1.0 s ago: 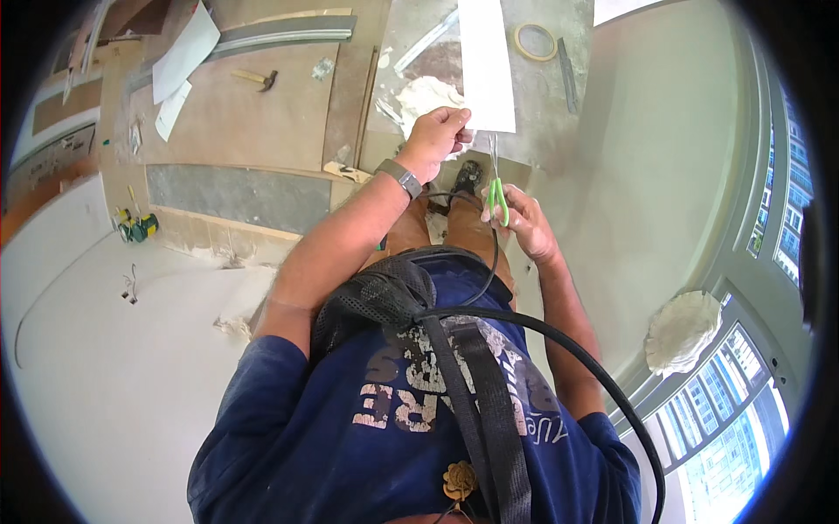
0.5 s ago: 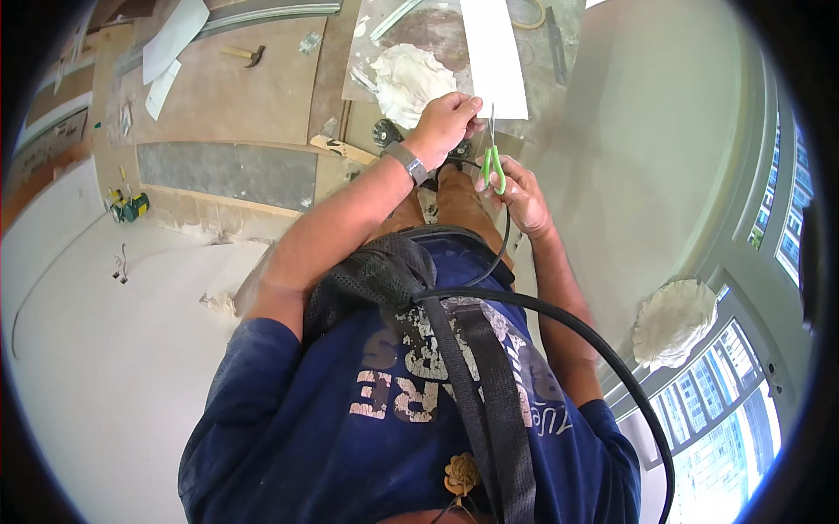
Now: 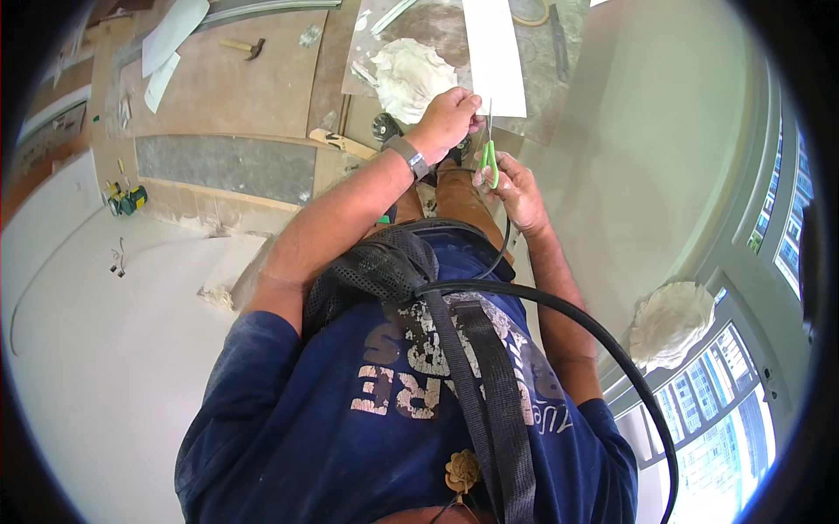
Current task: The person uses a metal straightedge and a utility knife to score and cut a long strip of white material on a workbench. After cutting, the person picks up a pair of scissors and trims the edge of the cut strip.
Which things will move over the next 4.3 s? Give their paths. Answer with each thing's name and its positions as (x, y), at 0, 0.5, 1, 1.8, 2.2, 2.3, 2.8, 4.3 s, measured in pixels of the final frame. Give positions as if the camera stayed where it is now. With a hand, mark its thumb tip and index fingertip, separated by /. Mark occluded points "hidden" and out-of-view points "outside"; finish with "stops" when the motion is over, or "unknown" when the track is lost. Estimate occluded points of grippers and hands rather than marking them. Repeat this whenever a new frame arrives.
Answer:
green-handled scissors: (490, 147) (488, 143) (489, 136) (491, 133) (483, 141) (483, 143) (484, 143) (481, 131)
long white strip: (496, 58) (494, 57) (493, 52) (492, 49) (486, 55) (486, 56) (486, 60) (478, 57)
left hand: (480, 98)/(482, 108) (478, 95)/(483, 104) (479, 92)/(485, 99) (480, 95)/(484, 104) (473, 76)/(469, 94) (472, 77)/(469, 96) (471, 82)/(471, 99) (465, 83)/(465, 102)
right hand: (489, 171)/(479, 158) (485, 166)/(475, 156) (487, 159)/(477, 151) (490, 155)/(480, 150) (483, 167)/(472, 157) (483, 166)/(471, 158) (486, 166)/(471, 159) (486, 147)/(471, 151)

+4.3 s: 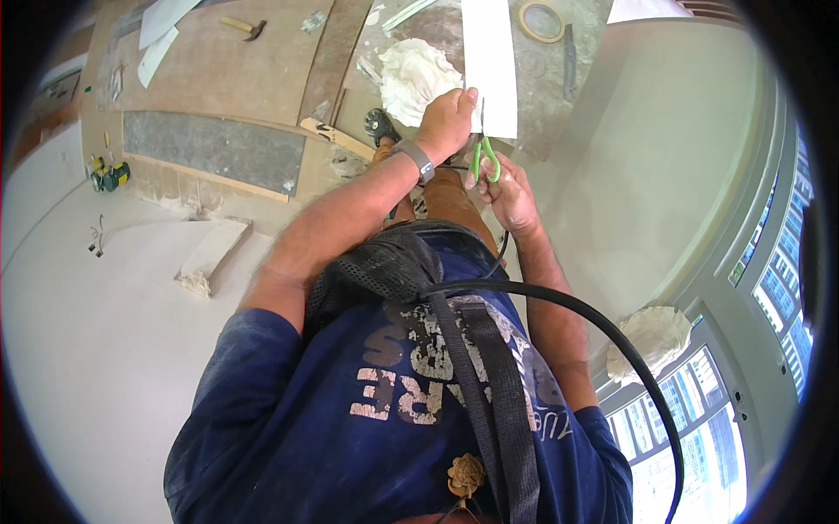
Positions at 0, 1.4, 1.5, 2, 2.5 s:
left hand: (473, 92)/(469, 111) (479, 99)/(473, 122) (478, 99)/(472, 121) (475, 105)/(468, 116) (480, 136)/(478, 107)

